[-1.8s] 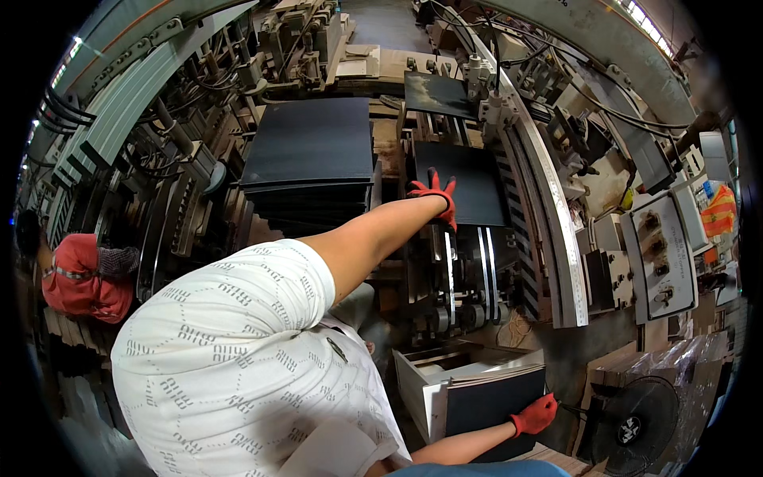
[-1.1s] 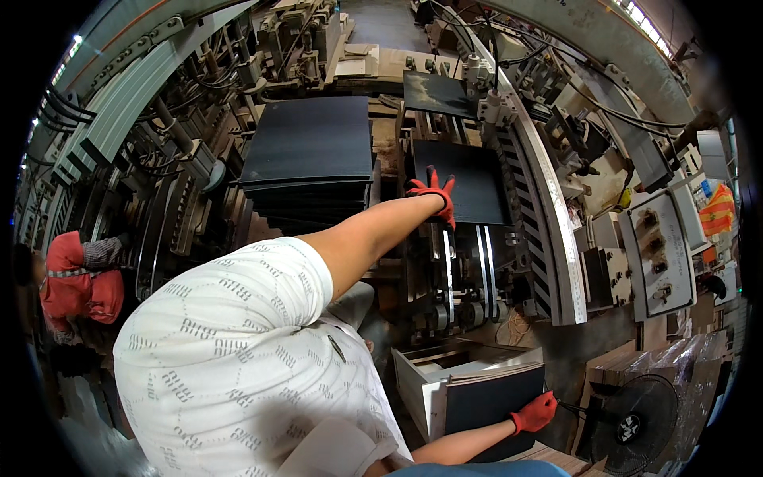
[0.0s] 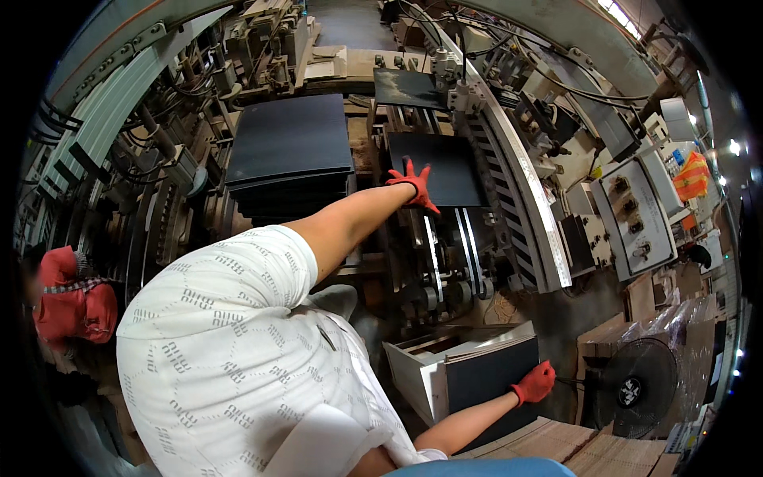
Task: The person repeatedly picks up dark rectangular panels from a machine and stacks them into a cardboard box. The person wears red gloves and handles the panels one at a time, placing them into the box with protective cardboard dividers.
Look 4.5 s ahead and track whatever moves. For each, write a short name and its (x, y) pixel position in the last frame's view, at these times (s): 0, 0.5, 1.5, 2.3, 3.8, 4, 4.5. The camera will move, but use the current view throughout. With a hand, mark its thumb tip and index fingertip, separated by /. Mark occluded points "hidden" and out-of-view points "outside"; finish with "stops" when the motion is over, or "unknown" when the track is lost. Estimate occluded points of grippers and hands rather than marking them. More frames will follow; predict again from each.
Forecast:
dark rectangular panel: (436, 169) (429, 168) (448, 323) (495, 384) hidden hidden hidden
stack of dark drilled panels: (491, 382) (491, 382) (491, 382) (491, 382) (447, 414) (448, 422) (501, 424)
left hand: (439, 214)/(425, 167) (409, 187)/(400, 180) (393, 290)/(411, 288) (452, 349)/(469, 330) (494, 391)/(486, 366) (471, 393)/(461, 370) (439, 409)/(415, 410)
right hand: (549, 362)/(546, 368) (546, 355)/(544, 360) (426, 390)/(440, 397) (488, 414)/(504, 428) (372, 440)/(384, 426) (402, 462)/(409, 449) (514, 446)/(534, 473)

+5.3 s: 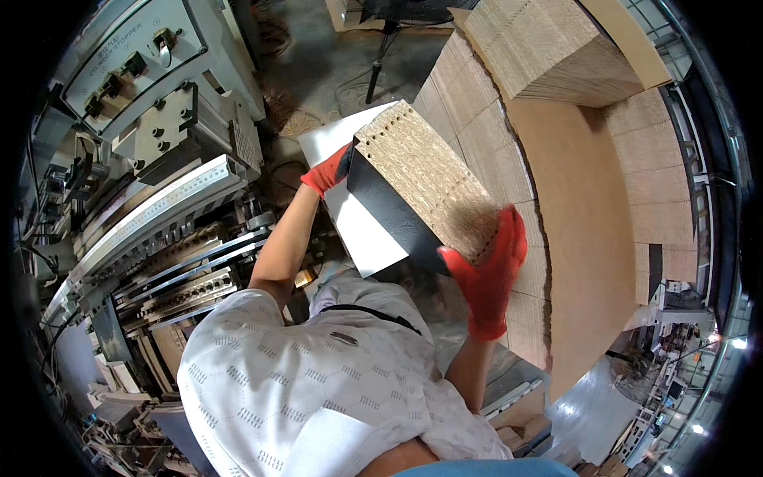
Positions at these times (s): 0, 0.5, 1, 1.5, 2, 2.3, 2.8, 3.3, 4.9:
stack of dark drilled panels: (420, 188) (429, 195) (423, 197) (424, 196) (424, 196) (428, 194) (423, 202) (428, 200) (468, 261)
left hand: (356, 151)/(361, 136) (351, 162)/(356, 146) (332, 172)/(337, 150) (338, 165)/(346, 146) (326, 160)/(339, 145) (336, 161)/(344, 136) (362, 175)/(371, 127) (360, 182)/(376, 122) (395, 193)/(409, 197)
right hand: (441, 251)/(506, 211) (497, 242)/(521, 212) (456, 268)/(483, 261) (449, 269)/(482, 266) (450, 266)/(484, 264) (473, 280)/(476, 250) (426, 276)/(446, 245) (448, 277)/(442, 246) (505, 294)/(506, 270)

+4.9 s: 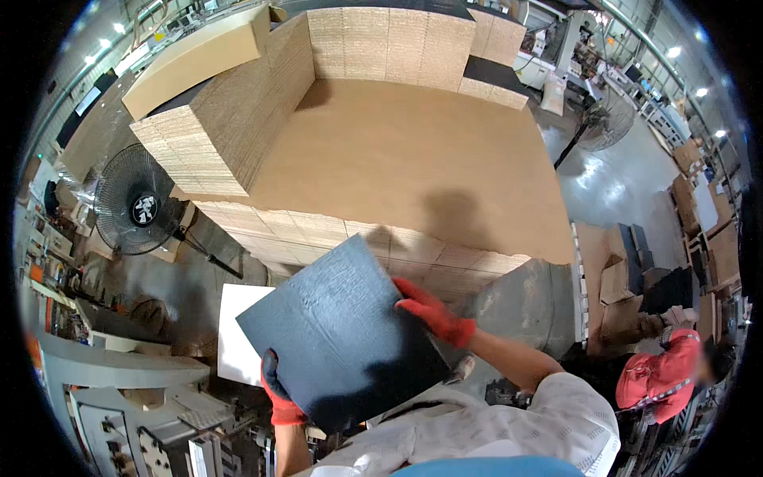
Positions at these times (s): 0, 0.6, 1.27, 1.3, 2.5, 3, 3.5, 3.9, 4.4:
stack of dark drilled panels: (342, 332) (604, 259) (610, 170) (609, 165) (524, 79) (528, 76) (500, 66) stops
left hand: (267, 355)/(284, 337) (572, 225)/(565, 225) (582, 140)/(580, 146) (581, 135)/(579, 141) (495, 61)/(491, 56) (499, 99)/(482, 103) (494, 78)/(475, 85) (490, 76)/(471, 82) (465, 90)/(450, 94)
right hand: (399, 303)/(388, 282) (622, 266)/(609, 250) (623, 182)/(614, 174) (621, 176)/(613, 169) (550, 77)/(535, 77) (552, 88)/(543, 81) (526, 76)/(517, 67) (525, 73)/(515, 64) (526, 70)/(509, 64)

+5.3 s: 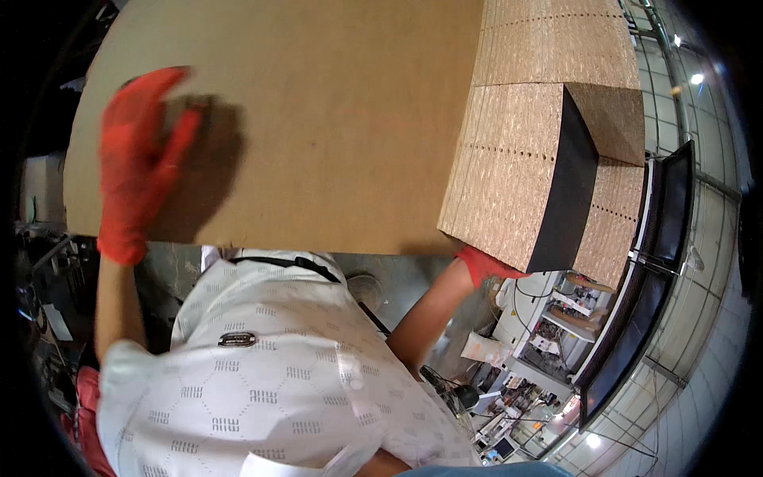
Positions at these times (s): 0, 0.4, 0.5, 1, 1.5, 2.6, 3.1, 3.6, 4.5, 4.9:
stack of dark drilled panels: (554, 181) (552, 198) stops
left hand: (199, 114)/(199, 65) (132, 96)/(118, 77) (129, 99)/(115, 80) (129, 96)/(113, 79) (131, 96)/(114, 81) (190, 92)/(171, 42) (403, 215)/(434, 157) (526, 276)/(547, 223) (507, 276)/(521, 227) (515, 265)/(537, 231)
right hand: (532, 284)/(535, 240) (531, 276)/(534, 250) (537, 295)/(539, 272) (558, 292)/(569, 281) (550, 298)/(571, 300) (559, 299)/(594, 296) (566, 294)/(585, 297) (555, 312)/(562, 326) (565, 291)/(572, 283) (559, 276)/(567, 268)

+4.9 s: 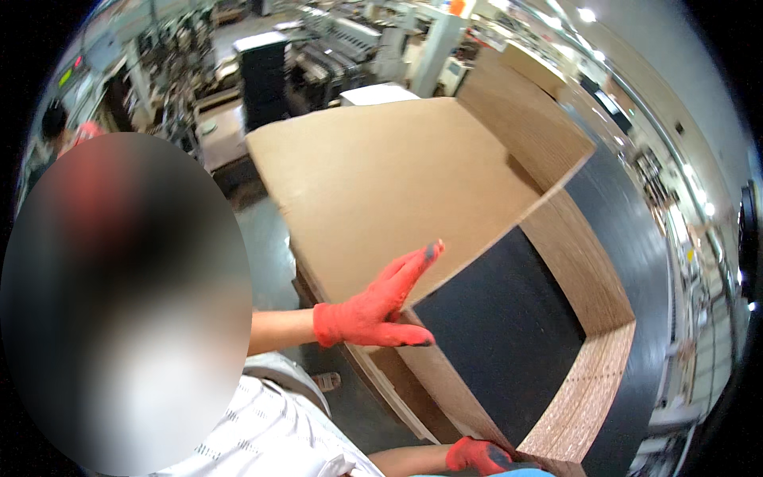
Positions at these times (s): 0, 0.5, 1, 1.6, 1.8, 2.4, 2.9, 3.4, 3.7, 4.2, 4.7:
dark rectangular panel: (260, 42) (260, 42) (260, 42) (260, 42) (260, 42) (260, 42) (263, 38) (275, 50) (289, 48) (322, 53) (324, 55)
left hand: (426, 338)/(437, 256) (153, 145)/(119, 118) (76, 184)/(61, 178) (96, 93)/(84, 85) (141, 38)/(129, 26) (256, 66)/(255, 50) (265, 55)/(263, 45) (264, 64)/(256, 53) (279, 54)/(276, 58) (311, 60)/(310, 62) (319, 63)/(314, 69)
right hand: (508, 457)/(527, 458) (332, 271)/(344, 262) (312, 227)/(324, 225) (331, 248)/(347, 248) (347, 277)/(361, 281) (299, 184)/(309, 187) (322, 153)/(326, 159) (294, 68)/(293, 63) (308, 70)/(307, 61) (334, 65)/(333, 68) (330, 68)/(332, 73)

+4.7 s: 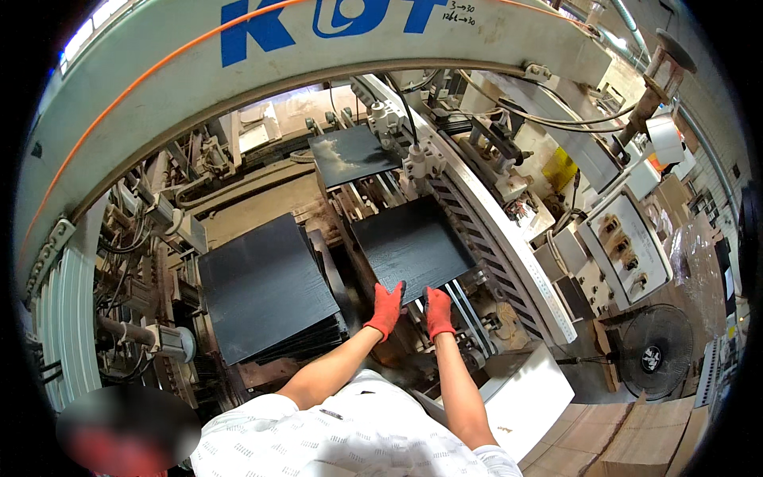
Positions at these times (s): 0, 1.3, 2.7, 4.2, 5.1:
dark rectangular panel: (411, 248) (409, 250) (408, 246) (406, 277) (496, 421)
dark rectangular panel: (265, 286) (265, 286) (253, 297) (269, 317) (406, 308)
left hand: (403, 282)/(392, 289) (373, 264)/(390, 261) (248, 358)/(239, 358) (238, 359)/(246, 352) (373, 333)/(373, 324)
right hand: (426, 287)/(429, 301) (404, 305)/(412, 299) (425, 294)/(433, 291) (406, 320)/(405, 315) (472, 467)/(482, 457)

